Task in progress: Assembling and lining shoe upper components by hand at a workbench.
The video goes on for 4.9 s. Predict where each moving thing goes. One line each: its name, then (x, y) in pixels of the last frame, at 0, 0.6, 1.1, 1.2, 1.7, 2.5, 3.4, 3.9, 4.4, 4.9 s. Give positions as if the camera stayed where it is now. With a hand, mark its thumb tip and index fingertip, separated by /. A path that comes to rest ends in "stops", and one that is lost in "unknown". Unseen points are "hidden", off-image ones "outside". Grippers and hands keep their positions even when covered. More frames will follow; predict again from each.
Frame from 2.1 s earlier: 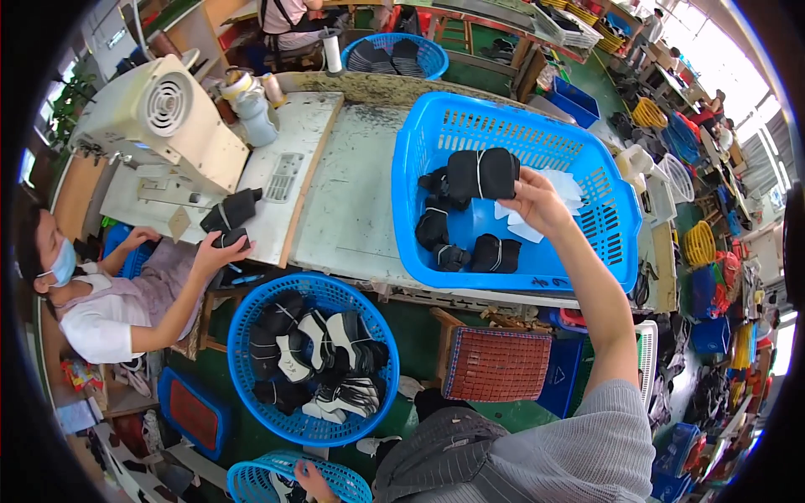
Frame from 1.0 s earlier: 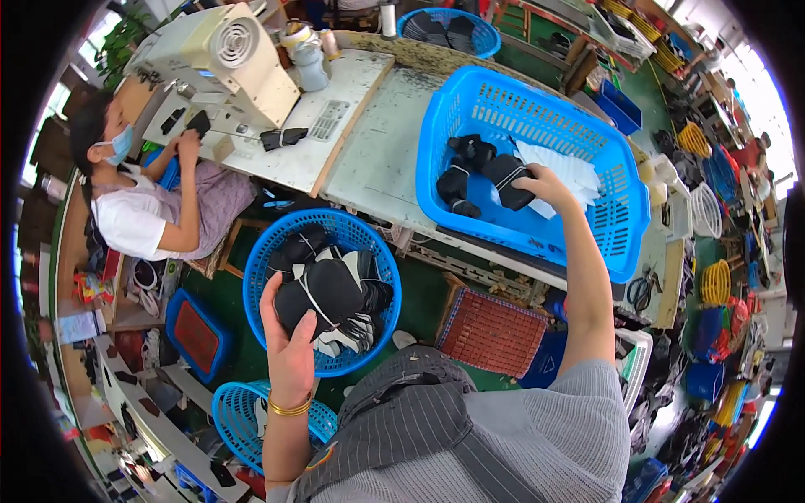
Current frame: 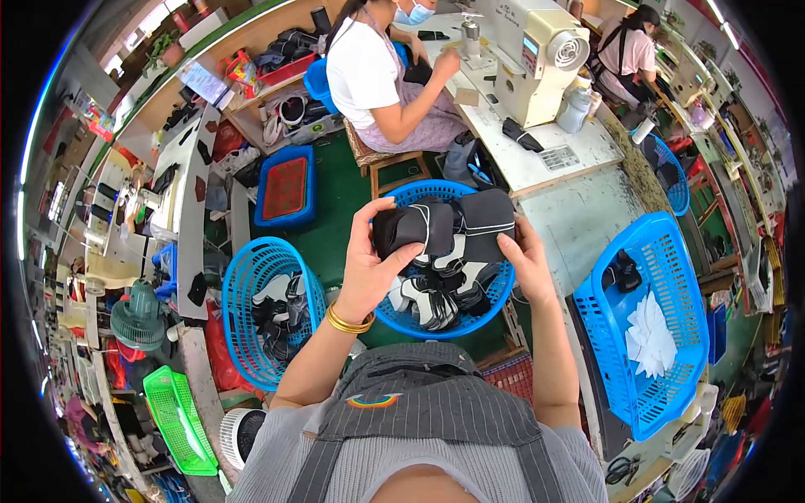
large tied bundle of black pads: (415, 230) (401, 223) (399, 223) (403, 227) (400, 224) (394, 241) (435, 241) (584, 285) (622, 305) (625, 297)
squarish tied bundle of black pads: (485, 225) (470, 227) (475, 231) (478, 233) (474, 247) (487, 248) (512, 275) (575, 327) (633, 305) hidden
left hand: (419, 249)/(394, 201) (372, 226)/(371, 201) (378, 241)/(364, 207) (384, 250)/(361, 207) (395, 267)/(371, 226) (388, 277)/(400, 271) (409, 245)/(405, 216) (507, 278)/(523, 259) (388, 299)/(392, 299) (327, 358)/(328, 367)
right hand: (499, 236)/(501, 212) (485, 234)/(475, 222) (473, 260)/(484, 221) (470, 264)/(487, 223) (474, 265)/(498, 228) (494, 266)/(513, 236) (514, 309)/(528, 257) (597, 351)/(596, 292) (622, 314)/(636, 302) (643, 296)/(660, 284)

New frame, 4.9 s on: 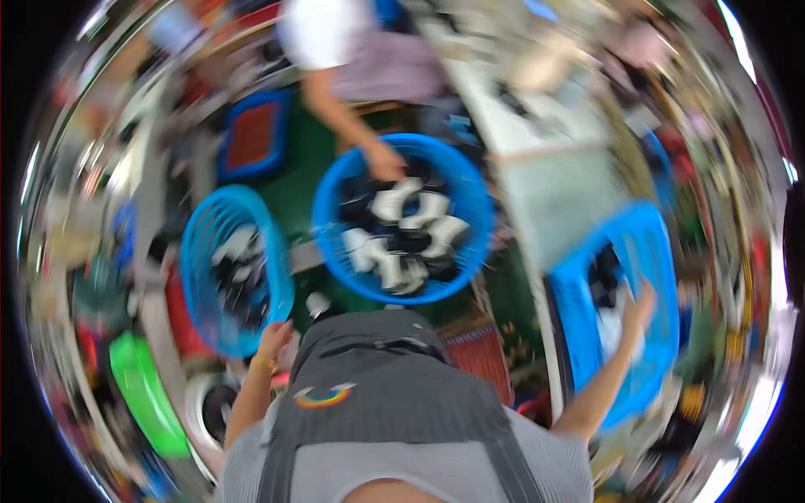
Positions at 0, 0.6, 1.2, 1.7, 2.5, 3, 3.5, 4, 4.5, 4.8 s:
small tied bundle of black pieces: hidden hidden (251, 268) (262, 276) (263, 282) (263, 310) (266, 304) (267, 297) (277, 289) (285, 294)
bundle of glossy gray shoe pieces: hidden (259, 256) (259, 256) (259, 256) (259, 256) (259, 256) (290, 281) (294, 274) (309, 277) (309, 277)
large bundle of black-and-white shoe uppers: hidden (229, 256) (229, 256) (229, 256) (229, 256) (229, 256) (229, 256) (229, 256) (244, 257) (250, 239)
left hand: (288, 321)/(290, 330) (287, 337)/(290, 341) (253, 301)/(234, 300) (256, 304)/(244, 313) (241, 313)/(246, 305) (241, 327)/(254, 313) (243, 323)/(255, 312) (241, 316)/(251, 305) (248, 299)/(257, 294) (254, 300)/(263, 298)
right hand: (624, 286)/(643, 278) (362, 277)/(358, 265) (274, 272)/(272, 263) (267, 288)/(268, 285) (262, 276)/(262, 283) (264, 308)/(274, 305) (285, 276)/(278, 276) (264, 285)/(262, 278) (256, 268)/(244, 260) (240, 235)/(237, 227)

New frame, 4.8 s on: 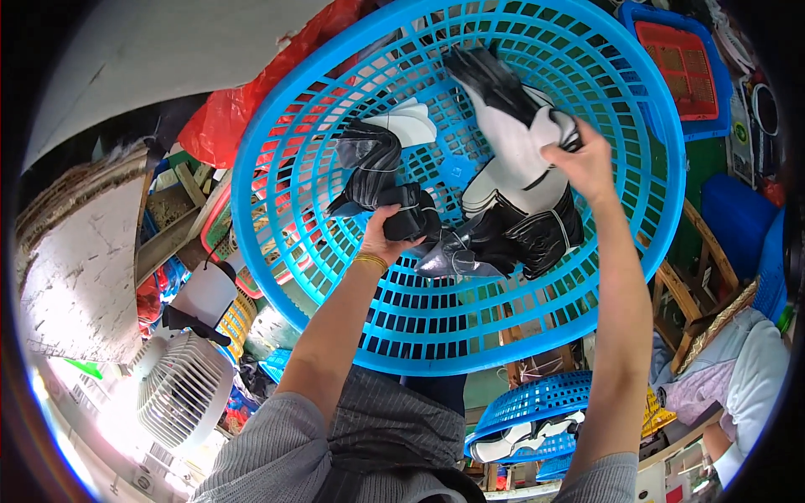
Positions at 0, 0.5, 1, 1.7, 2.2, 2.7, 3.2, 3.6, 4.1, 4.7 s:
round light-blue basket: (458, 182) (458, 182) (464, 188) (507, 213) (593, 212) (687, 197) (642, 123) (624, 119) (688, 259) (688, 259)
small tied bundle of black pieces: (400, 214) (436, 159) (436, 159) (436, 159) (436, 159) hidden hidden hidden hidden hidden
small tied bundle of black pieces: (425, 218) (460, 190) (460, 190) (460, 190) (460, 190) (460, 190) (460, 190) (460, 190) hidden hidden
large bundle of black-and-white shoe uppers: (516, 116) (486, 116) (491, 114) (491, 114) (491, 114) (491, 114) (491, 114) (491, 114) hidden hidden
left hand: (392, 205)/(403, 199) (401, 199)/(400, 193) (313, 288)/(266, 276) (318, 306)/(312, 267) (360, 295)/(353, 254) (453, 230)/(433, 186) (494, 153)/(487, 139) (456, 154)/(452, 145) (405, 205)/(405, 193) (411, 256)/(407, 245)
right hand: (542, 149)/(554, 116) (525, 169)/(541, 136) (496, 335)/(519, 321) (548, 311)/(544, 290) (575, 297)/(572, 287) (619, 256)/(618, 255) (636, 190)/(635, 188) (584, 197)/(613, 196) (499, 236)/(499, 231) (374, 419)/(370, 414)

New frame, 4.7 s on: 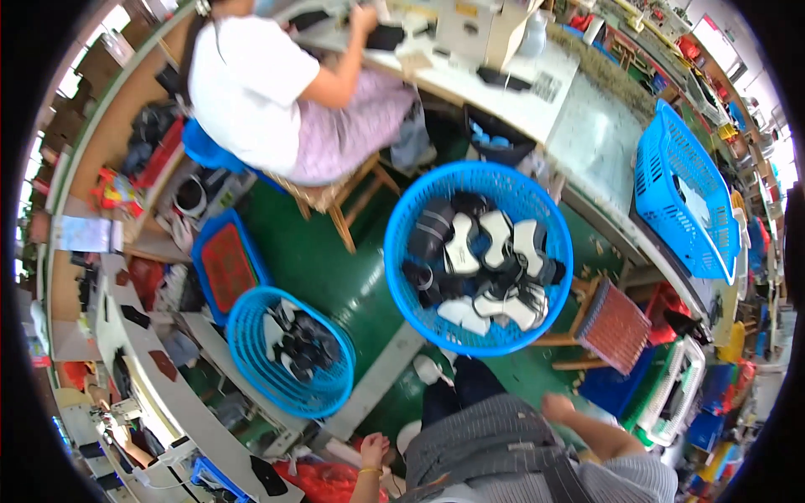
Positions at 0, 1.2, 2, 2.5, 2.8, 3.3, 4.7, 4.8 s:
blue rectangular basket with white pieces: hidden (734, 238) (717, 226) (735, 325) (698, 421) outside stops
left hand: (379, 434)/(380, 434) (686, 201)/(656, 194) (635, 214)/(636, 203) (685, 207)/(678, 212) (725, 324)/(717, 321) (620, 472)/(619, 472) (574, 445)/(570, 444) (593, 451)/(587, 448)
right hand: (541, 407)/(545, 406) (608, 454)/(606, 453) (707, 283)/(701, 282) (692, 365)/(691, 362) (637, 453)/(635, 450) (520, 464)/(511, 463) (498, 465)/(492, 464) (520, 468)/(513, 467)

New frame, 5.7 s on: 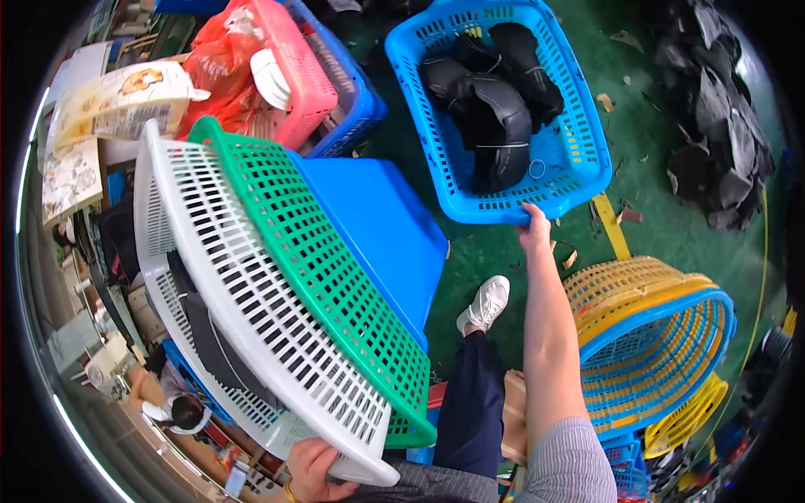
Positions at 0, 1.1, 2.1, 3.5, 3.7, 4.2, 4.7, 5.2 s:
blue rectangular basket with black pieces: (498, 111) (762, 331) (146, 440) (192, 385) (192, 385) (192, 385) (192, 385) (202, 394)
long bundle of dark gray shoe panels: (503, 123) (503, 123) (503, 123) (337, 347) (167, 278) (81, 303) (90, 297) (100, 291)
long bundle of black shoe panels: (526, 69) (526, 69) (526, 69) (401, 187) (364, 178) (97, 275) (83, 284) (83, 273)
left hand: (353, 474)/(330, 446) outside/(244, 464) (164, 403)/(154, 394) (108, 370)/(107, 365) (66, 366)/(61, 362) (94, 329)/(78, 308) (68, 297)/(76, 283) (127, 330)/(141, 328)

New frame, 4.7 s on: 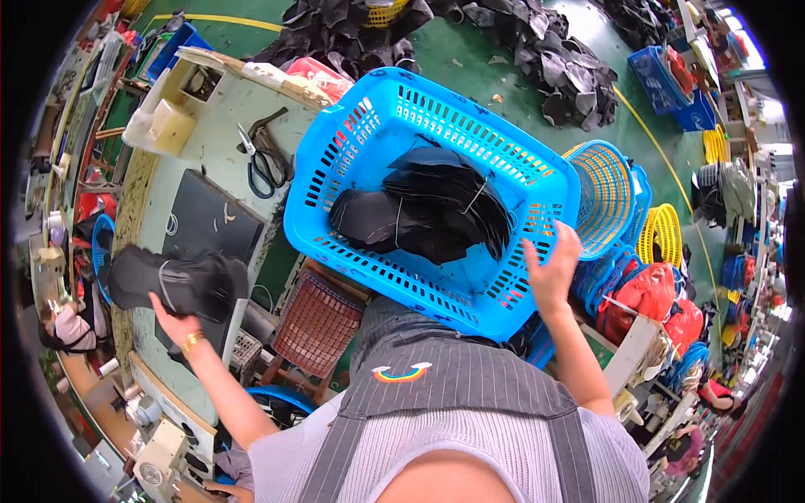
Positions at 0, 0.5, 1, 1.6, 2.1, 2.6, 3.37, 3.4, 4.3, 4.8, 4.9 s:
blue rectangular basket with black pieces: (431, 204) (436, 207) (429, 203) (408, 229) (415, 227) (446, 212) (521, 97) (517, 96) (488, 116) (493, 108) (493, 108)
left hand: (154, 295)/(165, 282) (320, 240)/(328, 241) (300, 232)/(314, 231) (312, 226)/(332, 222) (343, 233)/(362, 232) (426, 214)/(444, 215) (471, 116)/(479, 112) (468, 114)/(476, 111) (438, 131)/(439, 131) (355, 157)/(334, 160) (358, 153)/(338, 153)
right hand: (519, 245)/(551, 223) (529, 277)/(528, 266) (543, 261)/(521, 259) (539, 215)/(524, 216) (560, 229)/(546, 231) (598, 231)/(585, 230) (585, 96)/(575, 100) (582, 98)/(572, 103) (572, 136)/(565, 143) (603, 134)/(601, 146) (606, 139)/(602, 148)

